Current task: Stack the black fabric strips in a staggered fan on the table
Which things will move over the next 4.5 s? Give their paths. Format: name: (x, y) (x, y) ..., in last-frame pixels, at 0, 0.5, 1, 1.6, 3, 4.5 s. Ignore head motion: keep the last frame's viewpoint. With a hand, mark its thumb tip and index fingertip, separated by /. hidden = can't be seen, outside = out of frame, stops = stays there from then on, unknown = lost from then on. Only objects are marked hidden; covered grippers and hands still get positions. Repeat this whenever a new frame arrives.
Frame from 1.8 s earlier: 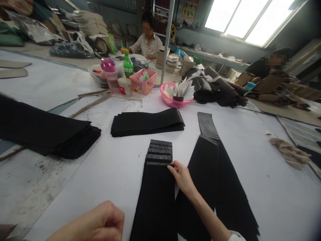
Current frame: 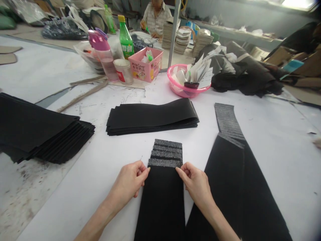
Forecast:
black fabric strip: (161, 209) (162, 206) (164, 203) (163, 204) (161, 209) (162, 216)
left hand: (150, 168)/(145, 178) (152, 169)/(145, 179) (153, 169)/(145, 179) (152, 169)/(145, 178) (151, 169)/(145, 179) (149, 174)/(157, 165)
right hand: (179, 167)/(183, 176) (180, 168)/(183, 176) (182, 167)/(184, 175) (181, 167)/(183, 174) (181, 167)/(184, 172) (186, 179)/(177, 167)

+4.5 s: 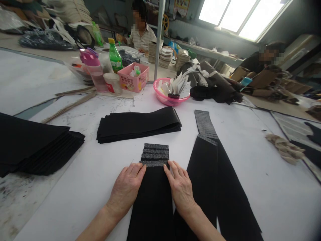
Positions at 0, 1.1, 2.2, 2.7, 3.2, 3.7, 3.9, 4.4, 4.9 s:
left hand: (140, 174)/(147, 166) (142, 166)/(146, 162) (141, 167)/(144, 168) (139, 172)/(146, 164) (139, 172)/(146, 166) (145, 171)/(151, 165) (145, 172)/(152, 165) (147, 172)/(157, 164) (151, 171)/(161, 164)
right hand: (171, 174)/(164, 165) (149, 164)/(149, 161) (149, 166)/(147, 166) (149, 167)/(148, 169) (155, 167)/(152, 166) (156, 167)/(154, 166) (159, 167)/(157, 166) (164, 167)/(161, 166) (168, 168)/(167, 167)

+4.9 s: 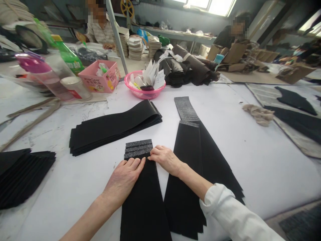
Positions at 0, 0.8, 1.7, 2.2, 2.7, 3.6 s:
black fabric strip: (142, 202) (143, 199) (140, 205) (139, 201) (140, 204) (137, 221)
left hand: (134, 169)/(144, 159) (138, 167)/(148, 158) (138, 168)/(143, 162) (124, 173)/(130, 162) (116, 178)/(123, 165) (114, 179)/(115, 170)
right hand: (150, 160)/(150, 160) (155, 156)/(149, 156) (147, 164)/(141, 157) (148, 163)/(141, 157) (148, 164)/(141, 157) (138, 168)/(140, 167)

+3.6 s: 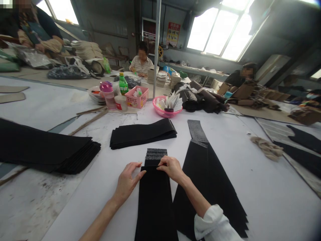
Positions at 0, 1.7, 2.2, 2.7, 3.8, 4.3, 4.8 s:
black fabric strip: (155, 206) (186, 167) (149, 144) (143, 133) (145, 133) (142, 135) (142, 135)
black fabric strip: (195, 178) (195, 178) (195, 178) (195, 178) (195, 178) (195, 178) (194, 188)
right hand: (158, 168)/(160, 167) (198, 134)/(194, 141) (191, 129)/(191, 135) (173, 125)/(174, 127) (178, 129)/(179, 131) unknown

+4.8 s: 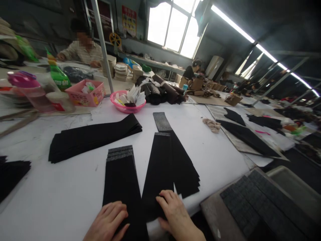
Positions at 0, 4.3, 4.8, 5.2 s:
black fabric strip: (159, 173) (131, 200) (126, 195) (125, 196)
left hand: (125, 226)/(128, 219) (115, 232)/(122, 207) unknown
right hand: (160, 217)/(155, 202) (131, 162)/(128, 165) (127, 158)/(131, 164) (126, 158)/(130, 160)

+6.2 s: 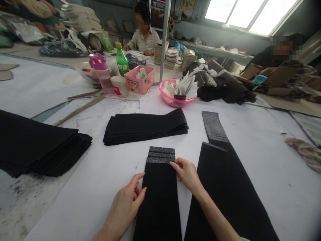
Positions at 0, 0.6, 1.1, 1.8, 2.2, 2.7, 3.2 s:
black fabric strip: (159, 203) (158, 198) (160, 196) (159, 196) (159, 199) stops

